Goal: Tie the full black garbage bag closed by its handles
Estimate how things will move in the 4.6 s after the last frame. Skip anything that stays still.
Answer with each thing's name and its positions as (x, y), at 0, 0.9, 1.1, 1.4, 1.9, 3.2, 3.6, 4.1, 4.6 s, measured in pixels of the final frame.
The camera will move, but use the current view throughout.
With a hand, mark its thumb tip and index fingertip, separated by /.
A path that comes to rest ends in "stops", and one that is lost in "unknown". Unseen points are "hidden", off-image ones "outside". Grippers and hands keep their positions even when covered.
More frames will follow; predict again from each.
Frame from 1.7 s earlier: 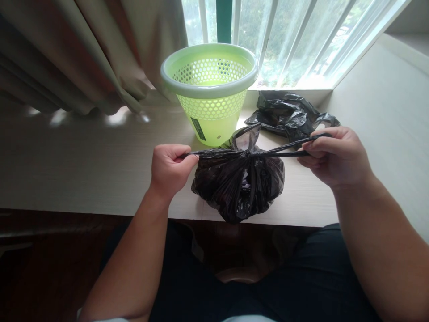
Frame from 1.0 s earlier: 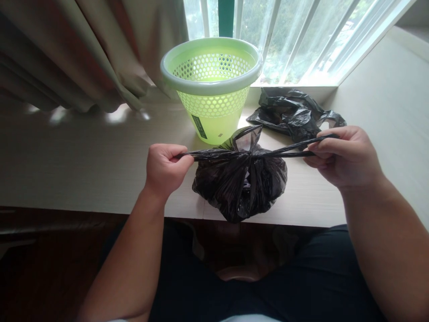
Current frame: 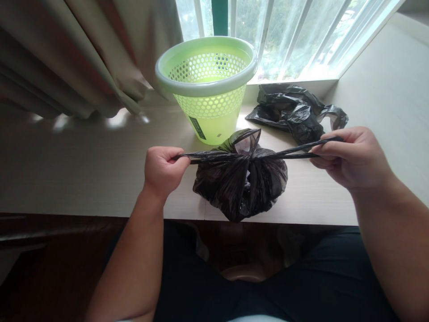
full black garbage bag: (241, 181) (240, 179) (241, 179) (241, 179) (242, 179) (249, 178) stops
left hand: (187, 159)/(169, 172) (181, 157)/(161, 169) (179, 157)/(162, 169) (178, 157)/(162, 168) (179, 157)/(162, 169) (185, 161)/(167, 172) (187, 162)/(168, 172) (189, 165)/(170, 173) (191, 166)/(174, 174)
right hand: (306, 152)/(331, 158) (304, 154)/(332, 161) (305, 154)/(336, 161) (307, 153)/(333, 160) (309, 154)/(333, 159) (315, 157)/(360, 164) (320, 157)/(358, 166) (321, 158)/(361, 166) unknown

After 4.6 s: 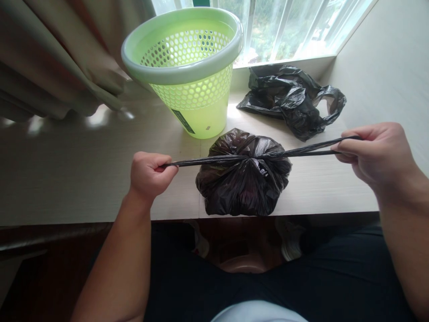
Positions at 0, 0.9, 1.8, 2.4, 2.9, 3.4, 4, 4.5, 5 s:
left hand: (177, 167)/(157, 177) (175, 166)/(156, 181) (172, 166)/(153, 182) (167, 166)/(149, 182) (161, 168)/(144, 185) (157, 167)/(140, 184) (156, 162)/(135, 185) (154, 157)/(135, 181) unknown

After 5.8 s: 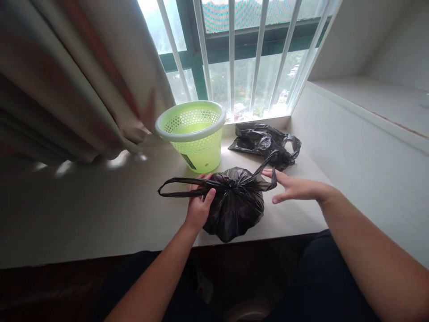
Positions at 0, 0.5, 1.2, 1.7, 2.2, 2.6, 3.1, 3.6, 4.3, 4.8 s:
full black garbage bag: (233, 203) (235, 209) (235, 211) (238, 211) (252, 204) (250, 203) (254, 204) stops
left hand: (214, 188)/(212, 177) (213, 176)/(218, 187) (236, 180)/(226, 197) (239, 174)/(228, 190) (258, 168)/(243, 182) (259, 162)/(246, 178) (261, 163)/(247, 181) (256, 167)/(244, 184) (251, 164)/(240, 181) (252, 165)/(240, 181)
right hand: (270, 201)/(258, 172) (251, 166)/(248, 181) (231, 182)/(241, 195) (234, 182)/(240, 191) (251, 175)/(257, 183) (250, 174)/(255, 180) (251, 174)/(256, 181) (259, 172)/(266, 184) (271, 162)/(270, 182) (266, 165)/(268, 182)

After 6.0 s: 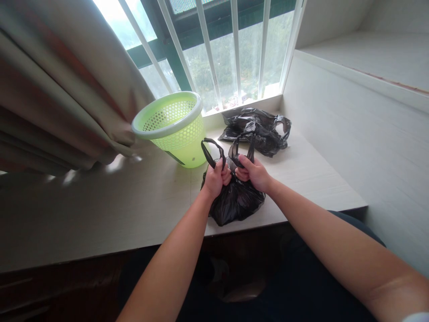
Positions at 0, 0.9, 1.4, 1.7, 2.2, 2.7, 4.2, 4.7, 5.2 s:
left hand: (225, 155)/(219, 174) (225, 156)/(220, 174) (226, 156)/(220, 174) (225, 156)/(220, 174) (225, 156)/(219, 174) (225, 156)/(220, 175) (231, 160)/(225, 177) stops
right hand: (239, 154)/(249, 171) (238, 155)/(248, 171) (238, 155)/(248, 171) (237, 155)/(247, 171) (237, 155)/(247, 171) (237, 156)/(247, 172) (229, 163)/(242, 178) (227, 162)/(238, 175) (224, 166)/(239, 176)

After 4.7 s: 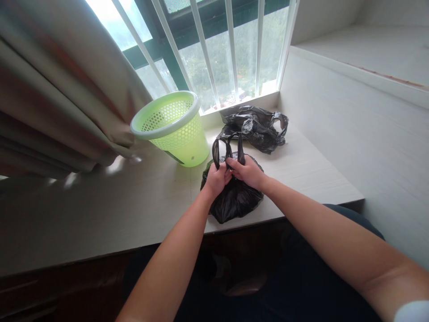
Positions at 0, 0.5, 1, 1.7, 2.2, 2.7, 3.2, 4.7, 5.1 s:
full black garbage bag: (233, 191) (233, 191) (237, 189) (242, 188) (246, 187) (246, 186) (253, 186) (239, 190) (242, 189)
left hand: (229, 159)/(223, 175) (229, 159)/(221, 176) (234, 155)/(225, 173) (235, 157)/(226, 175) (226, 157)/(220, 177) (243, 167)/(234, 176) (251, 159)/(256, 159) (229, 163)/(220, 164) (226, 166)/(211, 174)
right hand: (225, 159)/(237, 172) (222, 163)/(237, 173) (224, 159)/(231, 170) (223, 156)/(233, 167) (239, 137)/(247, 153) (227, 149)/(238, 162) unknown

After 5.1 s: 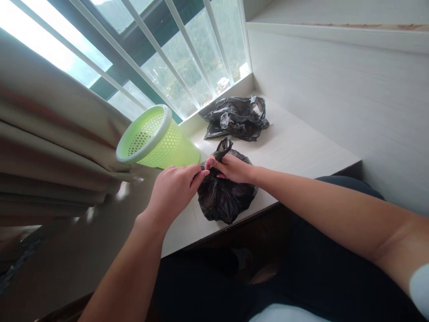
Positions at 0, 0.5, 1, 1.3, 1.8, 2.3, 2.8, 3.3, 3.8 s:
left hand: (205, 171)/(194, 182) (202, 174)/(192, 191) (207, 187)/(201, 203) (211, 193)/(205, 208) (214, 186)/(206, 179) (211, 175)/(208, 172) (212, 181)/(210, 172) (212, 170)/(212, 172) (215, 170)/(212, 171)
right hand: (202, 162)/(207, 171) (211, 168)/(214, 175) (209, 172)/(209, 177) (208, 172)/(208, 177) (205, 171)/(204, 176) (211, 165)/(206, 171) (213, 159)/(212, 166) (204, 164)/(212, 165) (208, 163)/(213, 163)

